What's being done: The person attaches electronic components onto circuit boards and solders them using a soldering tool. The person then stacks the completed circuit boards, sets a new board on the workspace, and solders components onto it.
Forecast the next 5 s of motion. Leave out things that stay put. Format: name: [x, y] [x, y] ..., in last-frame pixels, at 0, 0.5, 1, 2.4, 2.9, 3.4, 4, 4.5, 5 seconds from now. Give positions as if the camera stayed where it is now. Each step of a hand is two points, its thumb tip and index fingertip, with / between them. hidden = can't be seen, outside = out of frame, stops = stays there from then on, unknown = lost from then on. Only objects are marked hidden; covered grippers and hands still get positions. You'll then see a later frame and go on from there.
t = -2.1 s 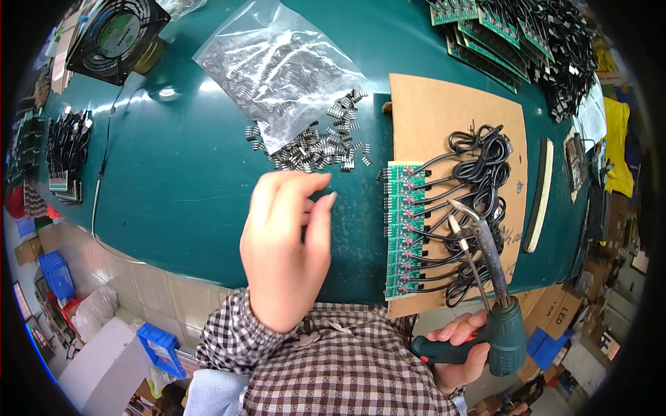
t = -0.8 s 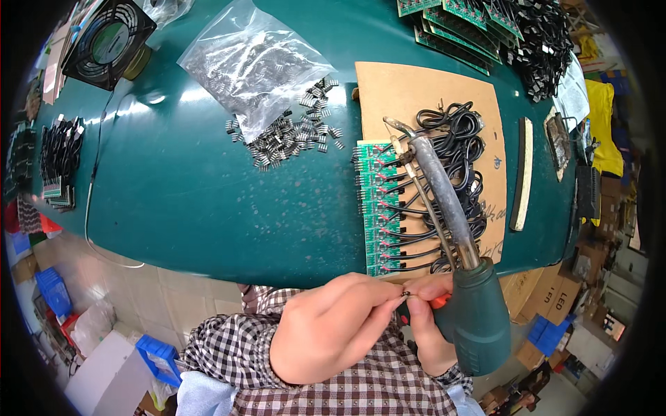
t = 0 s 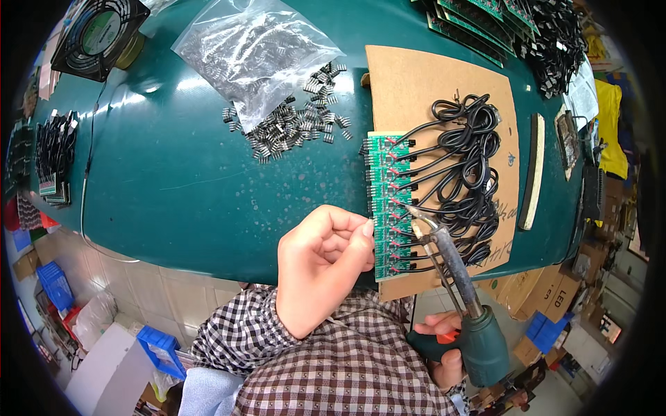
green soldering gun: [478, 322] [465, 321] [463, 317] [461, 318] [460, 321] [458, 323] [469, 326] [504, 309] [505, 297]
left hand: [367, 228]/[366, 229] [367, 228]/[366, 229] [368, 228]/[366, 228] [368, 227]/[366, 228] [370, 228]/[368, 229] [370, 229]/[368, 229] [369, 228]/[367, 227] [303, 182]/[299, 165] [313, 155]/[311, 151]
right hand: [455, 354]/[446, 318] [445, 354]/[432, 335] [442, 351]/[431, 334] [440, 350]/[429, 333] [436, 351]/[428, 340] [435, 353]/[427, 342] [444, 355]/[431, 345] [487, 342]/[474, 315] [493, 333]/[476, 302]

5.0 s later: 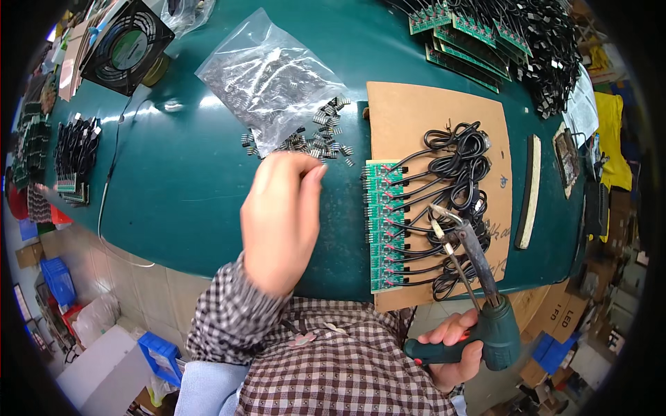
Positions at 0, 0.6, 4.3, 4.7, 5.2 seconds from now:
green soldering gun: [495, 309] [488, 295] [448, 339] [449, 341] [457, 344]
small black pin connector: hidden [412, 315] [372, 248] stops
left hand: [320, 178]/[318, 175] [394, 324]/[403, 311] [368, 254]/[367, 254] stops
right hand: [483, 343]/[468, 314] [420, 318]/[442, 310] [425, 364]/[421, 356] [427, 366]/[420, 357] [436, 369]/[425, 360]

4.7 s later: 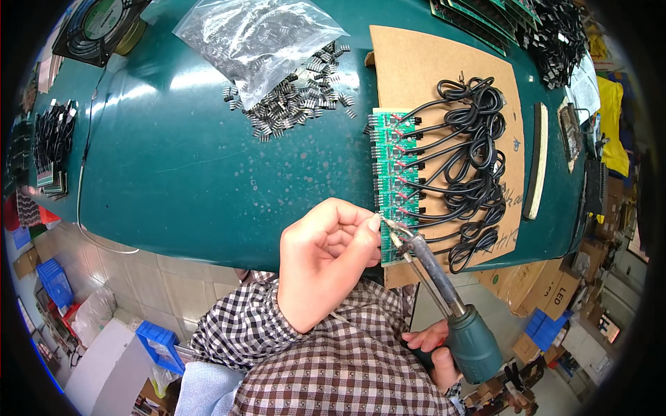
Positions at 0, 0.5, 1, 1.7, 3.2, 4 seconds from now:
green soldering gun: [463, 319] [472, 323] [500, 316] [596, 240] [472, 313] [473, 318]
left hand: [378, 223]/[374, 227] [377, 225]/[373, 225] [382, 222]/[379, 222] [348, 219]/[349, 224] [375, 225]/[373, 225] [376, 225]/[373, 225]
right hand: [442, 349]/[431, 338] [451, 352]/[436, 340] [482, 352]/[464, 333] [585, 250]/[582, 233] [454, 345]/[442, 329] [451, 348]/[439, 334]

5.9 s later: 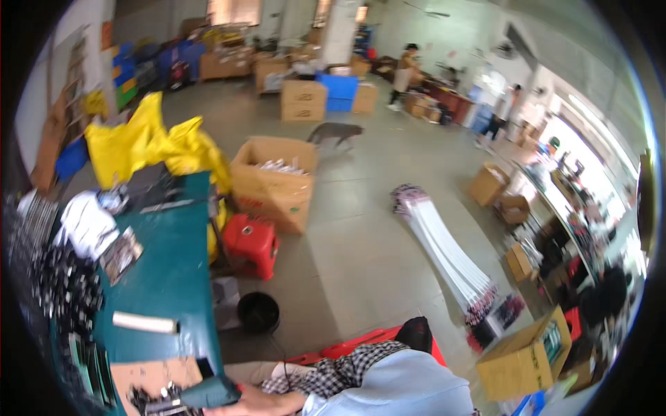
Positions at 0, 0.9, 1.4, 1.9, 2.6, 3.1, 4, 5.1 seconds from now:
green soldering gun: [194, 396] [193, 398] [193, 387] [222, 384] [242, 382] [241, 386] [249, 383] [241, 388]
right hand: [209, 407]/[207, 402] outside [225, 413]/[209, 398] [241, 403]/[237, 388] [257, 404]/[266, 387] [257, 409]/[270, 392] [266, 404]/[267, 387] [257, 411]/[270, 395]

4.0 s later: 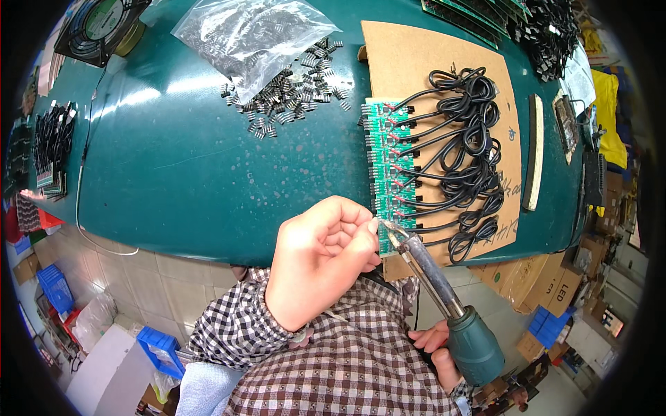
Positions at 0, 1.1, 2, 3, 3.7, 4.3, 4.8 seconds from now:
right hand: [439, 351]/[437, 324] [442, 349]/[431, 331] [437, 352]/[431, 337] [441, 352]/[434, 337] stops

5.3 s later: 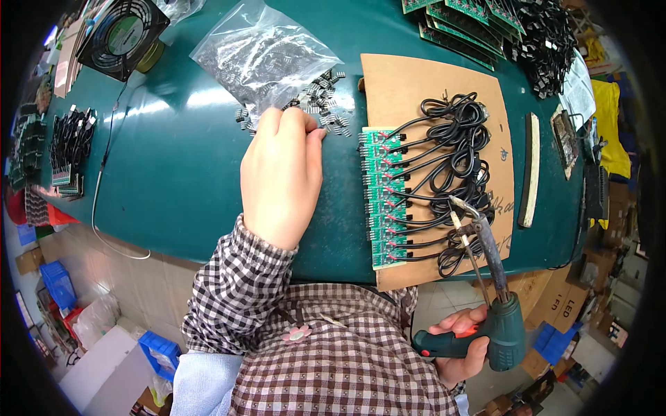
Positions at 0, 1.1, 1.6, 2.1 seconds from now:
green soldering gun: [504, 306] [468, 278] [480, 279] [480, 326]
small black pin connector: hidden [405, 306] [404, 307] [374, 246]
left hand: [314, 133]/[307, 123] [382, 316]/[389, 300] [386, 316]/[388, 309] [371, 254]/[368, 250]
right hand: [488, 338]/[476, 309] [404, 303]/[419, 297] [410, 312]/[432, 298] [452, 358]/[452, 317]

